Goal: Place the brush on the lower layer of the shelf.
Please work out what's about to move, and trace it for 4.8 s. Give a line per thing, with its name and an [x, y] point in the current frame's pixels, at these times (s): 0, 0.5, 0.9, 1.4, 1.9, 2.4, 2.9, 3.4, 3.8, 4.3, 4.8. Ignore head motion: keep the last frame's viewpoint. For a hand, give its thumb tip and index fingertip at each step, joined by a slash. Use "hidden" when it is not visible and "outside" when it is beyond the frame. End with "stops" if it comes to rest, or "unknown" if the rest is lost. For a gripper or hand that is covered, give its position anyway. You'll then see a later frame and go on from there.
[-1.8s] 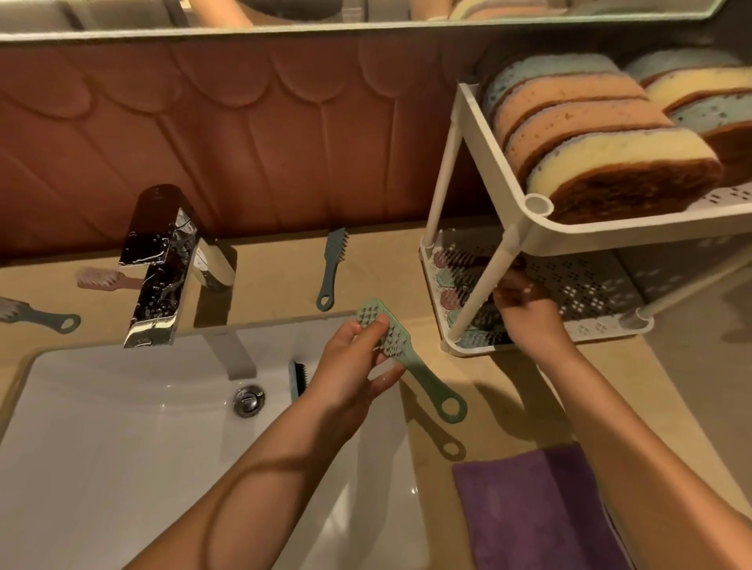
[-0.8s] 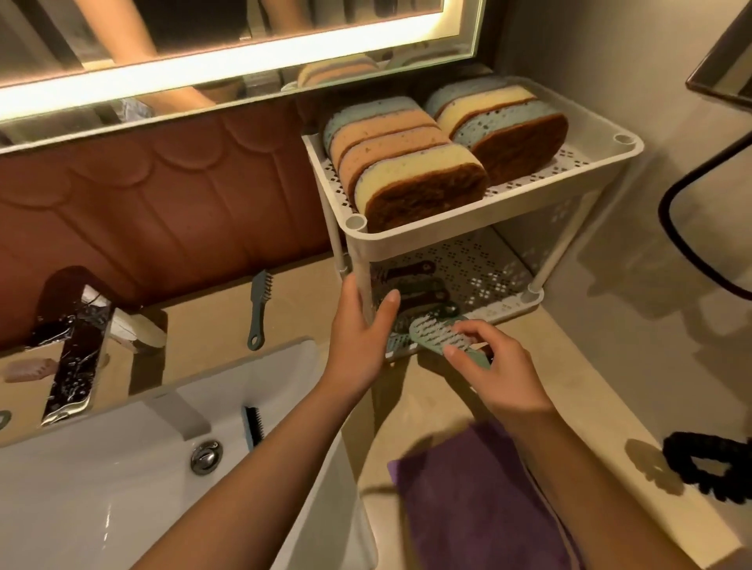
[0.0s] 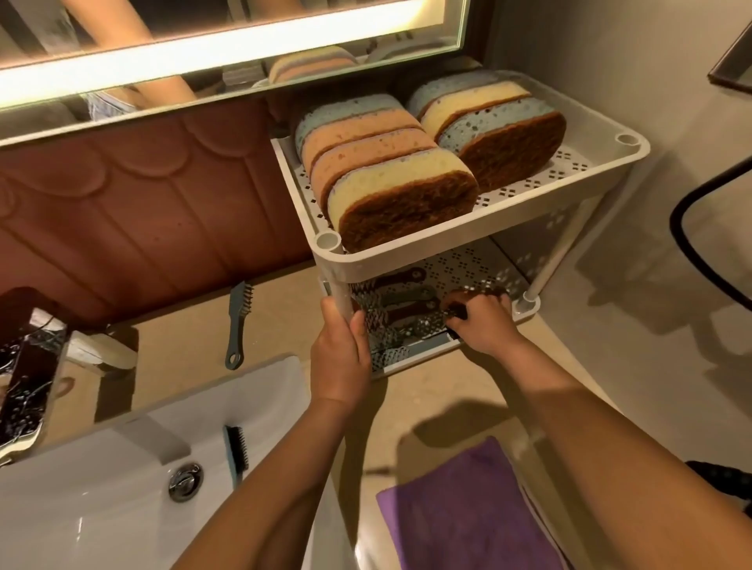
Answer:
left hand: [358, 310]/[345, 298] [357, 309]/[348, 300] [345, 352]/[338, 324] [168, 561]/[193, 536] outside outside outside outside outside outside outside
right hand: [447, 314]/[440, 306] [443, 322]/[438, 314] [404, 377]/[390, 365] [237, 519]/[224, 501] outside outside outside outside outside outside outside

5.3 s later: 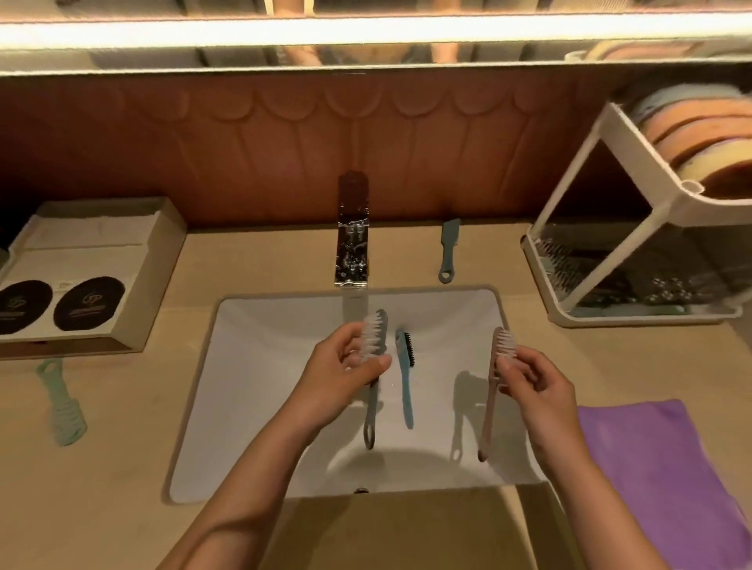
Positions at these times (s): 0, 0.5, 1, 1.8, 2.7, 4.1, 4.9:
blue brush with white bristles: [375, 376] [493, 347] [536, 329] [602, 319] [678, 318] [644, 281] hidden
pink brush: [493, 391] [631, 338] [644, 285] [655, 290] [687, 286] hidden hidden
left hand: [390, 357]/[387, 330] [521, 329]/[519, 304] [556, 310]/[553, 287] [595, 304]/[588, 308] [629, 268]/[610, 248] [619, 268]/[612, 260] [487, 388]/[476, 384]
right hand: [499, 360]/[501, 348] [626, 332]/[625, 316] [634, 287]/[625, 274] [643, 288]/[630, 267] [664, 309]/[658, 295] [640, 285]/[627, 276] [516, 367]/[502, 362]

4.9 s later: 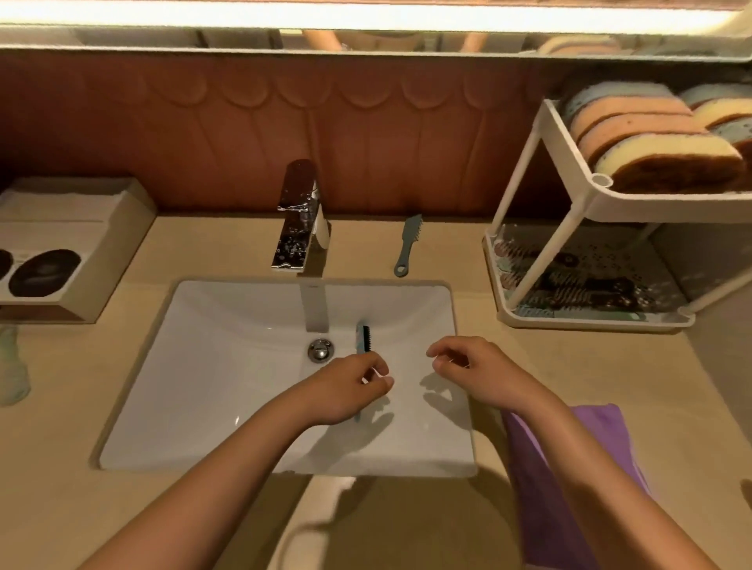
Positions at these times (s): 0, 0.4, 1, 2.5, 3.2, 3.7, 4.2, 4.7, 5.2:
light green brush: [11, 367] [11, 367] [11, 367] outside [177, 360] [316, 361] [397, 339] [472, 326] [546, 328]
light green brush: hidden outside outside outside [114, 349] [265, 345] [352, 328] [433, 335] [448, 308]
left hand: [394, 375]/[392, 372] [280, 391]/[286, 386] [98, 389]/[100, 386] outside [91, 372]/[97, 368] [248, 364]/[256, 364] [339, 351]/[345, 348] [420, 357]/[424, 356] [445, 322]/[455, 319]
right hand: [432, 357]/[421, 352] [335, 378]/[329, 375] [191, 378]/[193, 381] [10, 378]/[21, 361] [210, 344]/[200, 319] [358, 350]/[341, 323] [439, 342]/[432, 332] [483, 304]/[485, 302] [567, 303]/[560, 298]

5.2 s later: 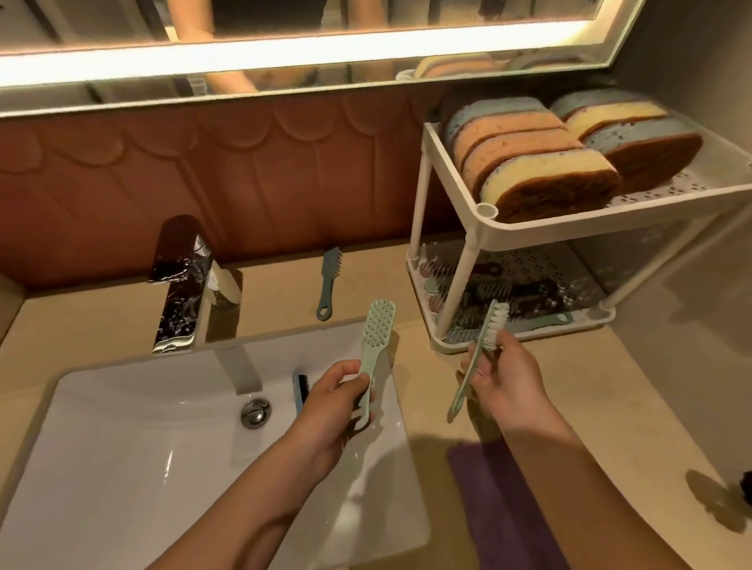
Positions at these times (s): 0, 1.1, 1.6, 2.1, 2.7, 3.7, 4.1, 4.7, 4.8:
light green brush: [478, 356] [503, 268] [494, 272] hidden hidden hidden hidden hidden hidden
light green brush: [370, 358] [386, 327] [400, 333] [427, 376] [510, 373] hidden hidden hidden hidden
left hand: [369, 376]/[378, 373] [386, 336]/[397, 331] [401, 345]/[410, 338] [425, 394]/[427, 395] [465, 315]/[441, 288] [469, 290]/[456, 290] [468, 287]/[457, 289] [473, 288]/[472, 277] [476, 289]/[473, 272]
right hand: [493, 327]/[487, 321] [494, 255]/[505, 236] [493, 267]/[489, 257] [459, 363]/[463, 358] [512, 349]/[514, 330] [493, 250]/[495, 244] [494, 254]/[493, 252] [477, 334]/[466, 335] [464, 344]/[453, 343]

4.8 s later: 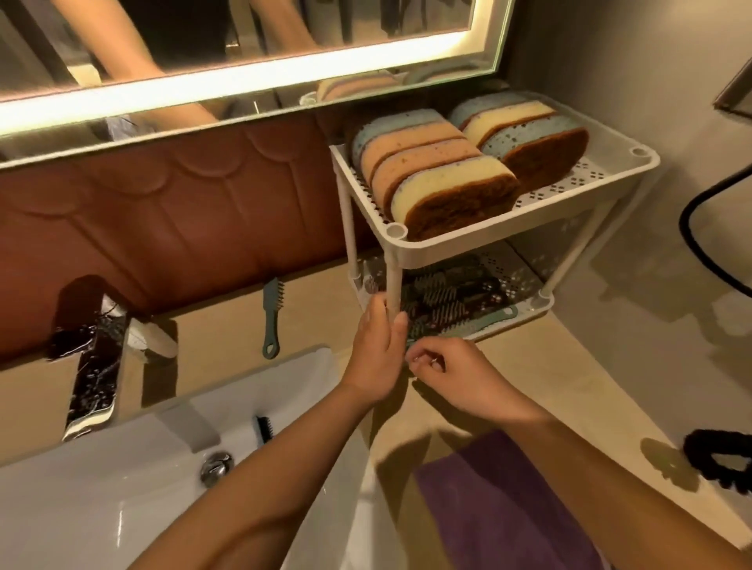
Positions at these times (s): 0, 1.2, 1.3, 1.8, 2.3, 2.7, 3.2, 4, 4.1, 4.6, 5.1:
blue brush with white bristles: [271, 317] [261, 321] [259, 326] [223, 380] outside outside outside outside outside outside outside
left hand: [409, 305]/[405, 288] [46, 494]/[64, 497] [39, 502]/[62, 503] outside/[39, 561] outside outside outside outside outside outside outside
right hand: [409, 362]/[399, 363] [255, 346]/[263, 348] [258, 355]/[263, 357] [221, 399]/[222, 396] outside outside outside outside outside outside outside

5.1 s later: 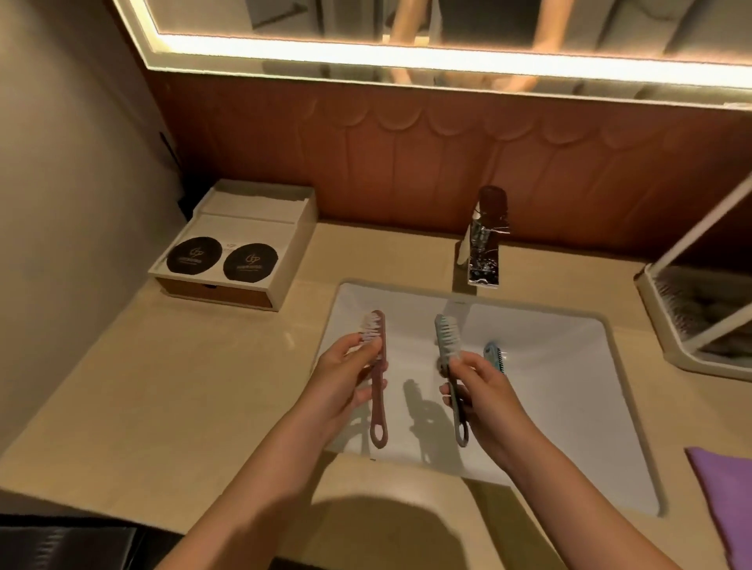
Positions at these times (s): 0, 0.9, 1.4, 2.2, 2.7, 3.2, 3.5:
blue brush with white bristles: [451, 376] outside outside outside hidden hidden hidden
pink brush: [377, 377] [662, 382] [700, 367] [725, 377] outside outside outside
left hand: [380, 343]/[381, 339] [675, 351]/[677, 352] [724, 338]/[709, 340] [747, 345]/[734, 347] outside outside/[736, 287] outside/[737, 319]
right hand: [447, 358]/[438, 358] outside outside outside outside outside outside

